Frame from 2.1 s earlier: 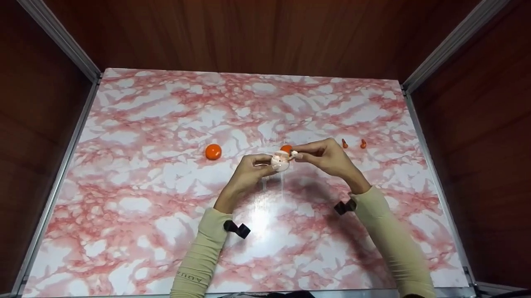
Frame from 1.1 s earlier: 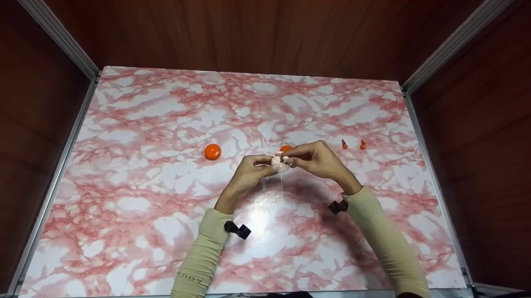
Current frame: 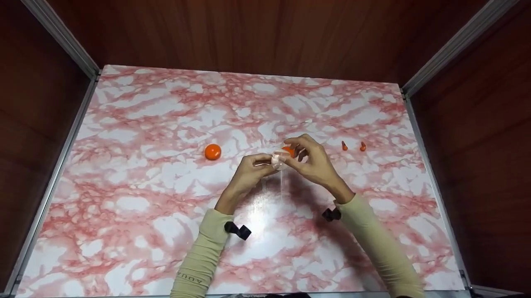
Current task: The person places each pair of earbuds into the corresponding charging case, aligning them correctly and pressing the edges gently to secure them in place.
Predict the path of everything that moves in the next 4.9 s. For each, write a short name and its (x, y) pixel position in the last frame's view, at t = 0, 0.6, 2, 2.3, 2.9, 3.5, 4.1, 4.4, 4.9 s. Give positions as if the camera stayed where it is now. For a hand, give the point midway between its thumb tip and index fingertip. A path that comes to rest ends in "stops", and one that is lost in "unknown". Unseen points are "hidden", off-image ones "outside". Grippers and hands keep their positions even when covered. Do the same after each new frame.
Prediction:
white round charging case: (278, 161) (277, 159) (281, 160) (279, 160) (277, 160) (272, 159) (265, 154) (259, 153) (254, 154)
left hand: (283, 160) (280, 160) (282, 159) (281, 159) (278, 158) (273, 156) (266, 149) (259, 147) (255, 148)
right hand: (285, 149) (287, 154) (289, 148) (288, 149) (286, 152) (281, 152) (274, 148) (268, 147) (263, 147)

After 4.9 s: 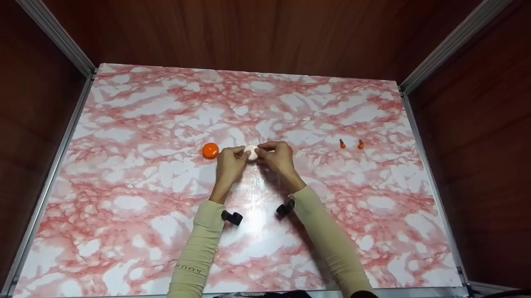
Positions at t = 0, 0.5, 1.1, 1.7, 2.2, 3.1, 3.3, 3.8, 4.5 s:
left hand: (252, 147) (249, 146) (249, 149) (249, 149) (249, 151) (263, 139) (267, 140) (279, 143) (284, 150)
right hand: (260, 146) (257, 145) (256, 147) (256, 146) (257, 145) (291, 134) (297, 138) (300, 143) (295, 146)

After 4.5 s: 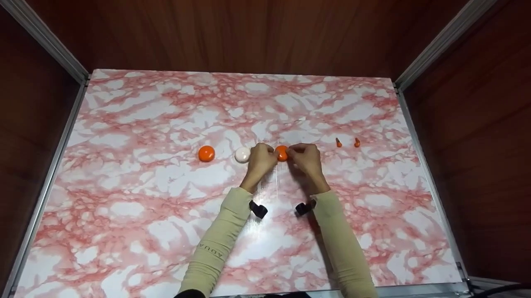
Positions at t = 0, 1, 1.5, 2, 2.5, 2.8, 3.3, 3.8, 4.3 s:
orange round charging case: (281, 153) (285, 151) (288, 155) (284, 167) (283, 160) stops
left hand: (280, 151) (285, 150) (288, 155) (289, 165) stops

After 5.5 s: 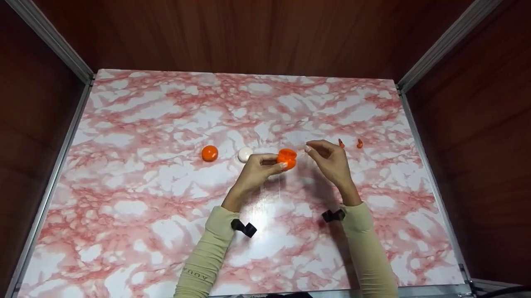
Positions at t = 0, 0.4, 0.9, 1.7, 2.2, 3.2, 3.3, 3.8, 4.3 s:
orange earbud: (359, 144) (359, 144) (359, 144) (359, 142) hidden hidden hidden (341, 139) (320, 149)
right hand: (309, 144) (328, 148) (351, 151) (365, 147) (365, 142) (360, 146) (358, 145) (345, 137) (327, 143)

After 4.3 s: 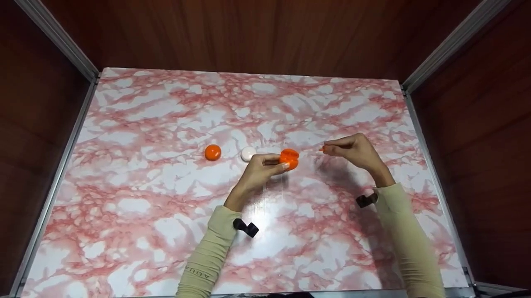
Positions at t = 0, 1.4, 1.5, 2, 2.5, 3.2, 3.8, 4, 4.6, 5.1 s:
orange earbud: (324, 149) (297, 161) (296, 162) hidden hidden (296, 160) hidden hidden hidden hidden
right hand: (330, 143) (300, 158) (298, 159) (295, 159) (298, 159) (301, 157) (323, 141) (331, 140) (346, 143) (352, 145)

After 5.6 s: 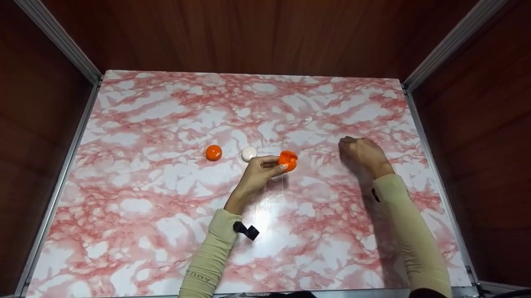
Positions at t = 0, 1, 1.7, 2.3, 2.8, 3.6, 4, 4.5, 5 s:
orange earbud: hidden hidden (322, 145) (304, 148) (293, 151) (287, 153) hidden hidden hidden
right hand: (351, 146) (347, 148) (327, 138) (310, 141) (297, 145) (291, 149) (290, 151) (288, 154) (297, 142)

